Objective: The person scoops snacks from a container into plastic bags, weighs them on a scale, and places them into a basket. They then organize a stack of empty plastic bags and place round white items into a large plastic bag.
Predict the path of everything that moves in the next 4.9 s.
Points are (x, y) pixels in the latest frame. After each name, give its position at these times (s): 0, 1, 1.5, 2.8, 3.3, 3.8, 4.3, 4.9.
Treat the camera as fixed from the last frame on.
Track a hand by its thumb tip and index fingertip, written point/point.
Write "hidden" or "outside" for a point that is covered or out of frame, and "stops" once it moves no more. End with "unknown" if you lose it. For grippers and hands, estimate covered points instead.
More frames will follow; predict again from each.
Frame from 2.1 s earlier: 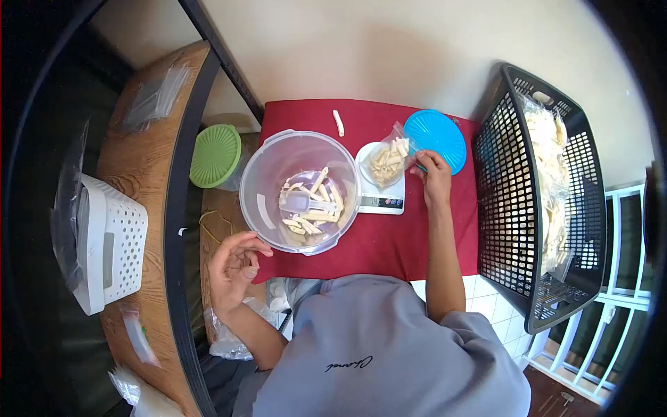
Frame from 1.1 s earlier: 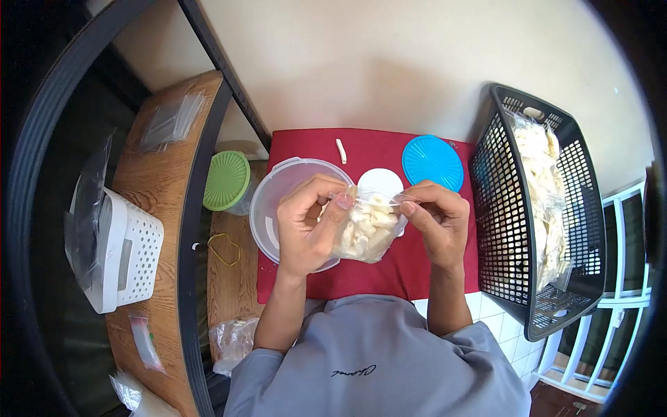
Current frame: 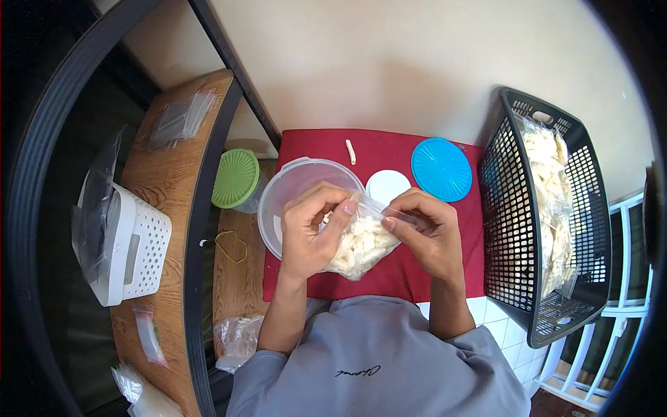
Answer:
clear bag full of snack sticks: (361, 240) (328, 214) (372, 235) (413, 229) (552, 151) (523, 115) (514, 111) hidden
left hand: (352, 202)/(352, 203) (299, 183)/(299, 193) (359, 221)/(350, 222) (398, 222)/(401, 217) (343, 214)/(343, 188) (298, 233)/(297, 215) (285, 222)/(291, 210) (264, 259)/(276, 274)
right hand: (387, 223)/(388, 215) (401, 251)/(404, 250) (396, 240)/(394, 225) (447, 265)/(457, 220) (557, 184)/(557, 167) (530, 108)/(520, 100) (521, 105)/(515, 101) (405, 105)/(399, 116)

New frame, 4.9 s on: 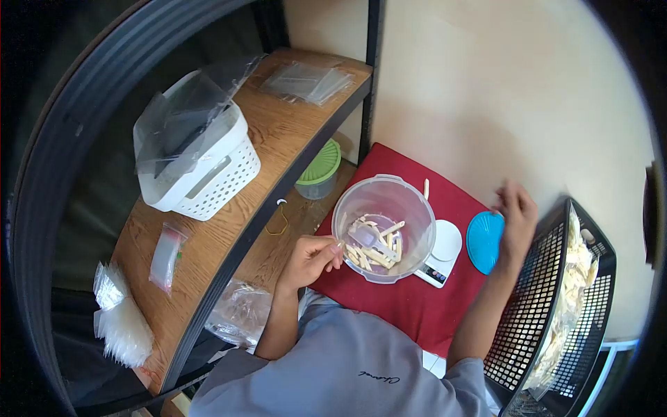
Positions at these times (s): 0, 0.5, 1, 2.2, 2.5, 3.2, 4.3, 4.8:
clear zip bag: hidden hidden hidden (328, 70) (369, 174) (395, 201) (410, 230) (397, 230)
left hand: (337, 246)/(337, 264) (306, 277)/(308, 266) (307, 275)/(310, 263) (317, 257)/(323, 243) (360, 210)/(367, 195) (385, 208)/(391, 210) (409, 244)/(408, 242) (408, 241)/(404, 246)
right hand: (508, 181)/(498, 186) (300, 76)/(300, 67) (292, 92)/(293, 89) (375, 62)/(374, 60) (415, 173)/(413, 170) (419, 237)/(415, 232) (417, 251)/(418, 247) (419, 241)/(422, 238)

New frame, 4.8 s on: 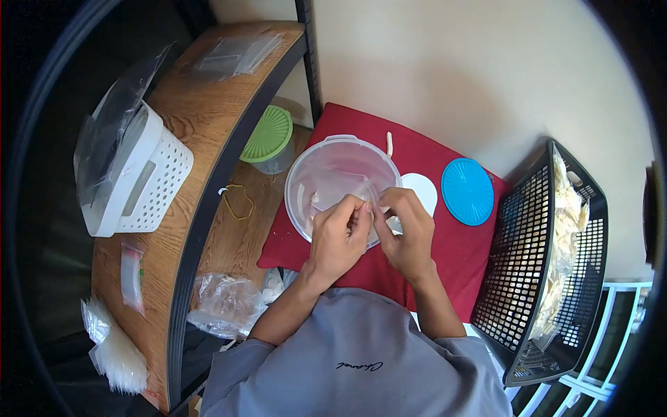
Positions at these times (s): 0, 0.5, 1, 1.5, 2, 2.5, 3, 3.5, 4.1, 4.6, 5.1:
clear zip bag: (352, 198) (364, 197) (353, 219) (313, 229) (287, 243) (305, 232) (322, 265) (350, 285) (361, 291) (360, 288) (303, 251)
translucent plastic scoop: (327, 208) (327, 208) (327, 208) (328, 205) (328, 203) (329, 194) (358, 191) (369, 217) (371, 228) (355, 219) (337, 210)
large clear round container: (342, 192) (342, 192) (342, 192) (342, 192) (342, 192) (339, 198) (355, 213) (372, 224) (376, 228) (376, 226) (341, 200)
left hand: (367, 208)/(364, 214) (335, 219)/(333, 216) (296, 219)/(297, 216) (336, 268)/(329, 175) (309, 267)/(294, 222) (323, 252)/(302, 214) (340, 287)/(326, 241) (364, 314)/(357, 265) (371, 322)/(369, 272) (368, 317)/(366, 267) (330, 280)/(308, 227)
right hand: (380, 207)/(382, 202) (405, 209)/(394, 198) (389, 243)/(398, 210) (341, 244)/(324, 216) (353, 235)/(353, 226) (342, 196)/(337, 192) (376, 203)/(377, 202) (390, 216)/(390, 215) (383, 226)/(382, 218) (359, 216)/(360, 213) (348, 200)/(354, 200)

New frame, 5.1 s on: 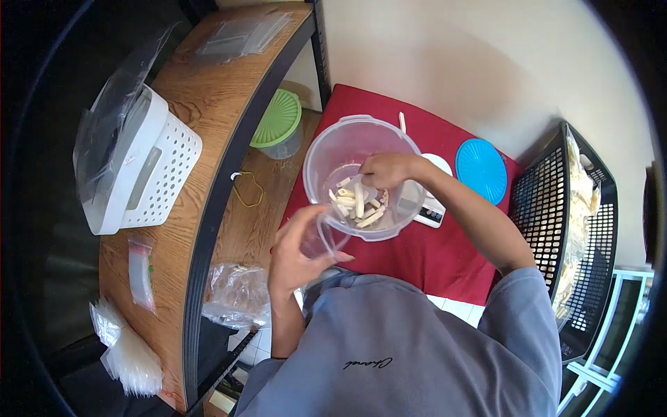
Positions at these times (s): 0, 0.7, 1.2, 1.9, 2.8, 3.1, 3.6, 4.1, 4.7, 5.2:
clear zip bag: (324, 236) (328, 200) (356, 188) (361, 187) (365, 189) (366, 187) (369, 186) (370, 185) (366, 181) (354, 176)
translucent plastic scoop: (353, 192) (367, 173) (388, 161) (397, 152) (401, 144) (403, 144) (412, 146) (412, 148) (412, 156) (386, 147)
left hand: (354, 265)/(329, 210) (353, 234)/(319, 163) (383, 210)/(354, 153) (387, 209)/(352, 151) (390, 215)/(352, 151) (392, 211)/(352, 150) (392, 213)/(354, 148) (396, 216)/(356, 144) (391, 201)/(346, 137) (389, 195)/(335, 137)
right hand: (366, 181)/(371, 182) (389, 157)/(404, 158) (403, 143)/(424, 140) (413, 135)/(437, 130) (421, 129)/(436, 131) (425, 134)/(439, 134) (432, 139)/(452, 143) (435, 144)/(452, 148) (438, 151)/(457, 148) (429, 160)/(446, 144)

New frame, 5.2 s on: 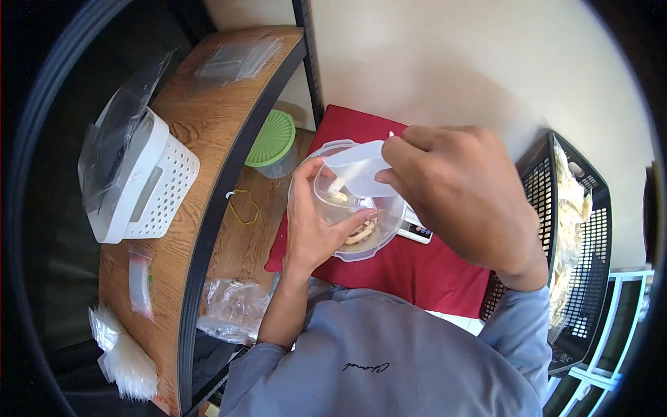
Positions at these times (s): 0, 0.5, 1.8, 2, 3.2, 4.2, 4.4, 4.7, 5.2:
clear zip bag: (338, 196) (254, 245) (317, 263) (318, 263) (319, 211) (323, 267) (326, 270) (330, 275) (286, 256)
translucent plastic scoop: (361, 170) (367, 167) (330, 200) (329, 212) (329, 196) (328, 197) (326, 204) (332, 220) (335, 213)
left hand: (371, 213)/(321, 160) (274, 278)/(240, 197) (342, 285)/(318, 237) (344, 284)/(319, 237) (345, 229)/(305, 176) (343, 290)/(326, 240) (346, 291)/(330, 243) (350, 298)/(333, 249) (314, 275)/(285, 230)
right hand: (401, 180)/(416, 165) (391, 161)/(400, 152) (342, 190)/(338, 185) (341, 202)/(338, 200) (356, 180)/(359, 168) (342, 188)/(338, 180) (343, 196)/(338, 189) (342, 211)/(343, 206) (348, 197)/(352, 193)

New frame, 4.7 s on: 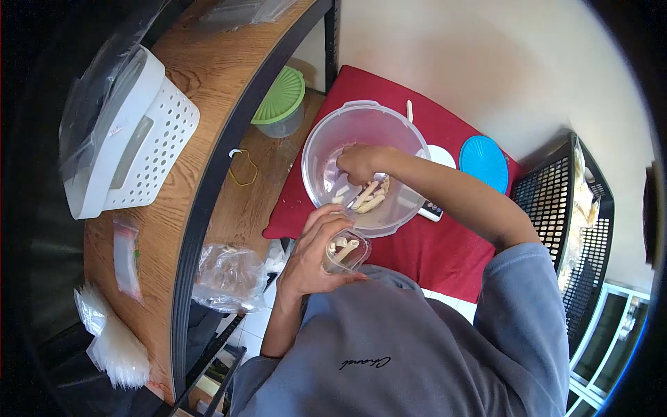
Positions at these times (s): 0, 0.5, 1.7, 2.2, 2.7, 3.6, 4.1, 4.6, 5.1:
clear zip bag: (345, 251) (298, 228) (290, 222) (338, 243) (342, 247) (342, 196) (331, 171) (382, 170) (478, 134)
translucent plastic scoop: (342, 188) (352, 181) (376, 150) (358, 174) (354, 193) (367, 174) (481, 110) (468, 123) (545, 129)
left hand: (364, 278)/(351, 223) (331, 252)/(297, 198) (321, 259)/(281, 178) (358, 264)/(348, 210) (359, 269)/(351, 215) (369, 211)/(330, 153) (329, 188)/(299, 84) (391, 150)/(383, 83) (365, 150)/(353, 95)
right hand: (354, 179)/(355, 173) (369, 165)/(373, 160) (402, 138)/(394, 128) (360, 154)/(358, 151) (366, 177)/(363, 176) (410, 178)/(410, 162) (533, 140)/(542, 131) (443, 163)/(446, 128) (516, 141)/(512, 128)

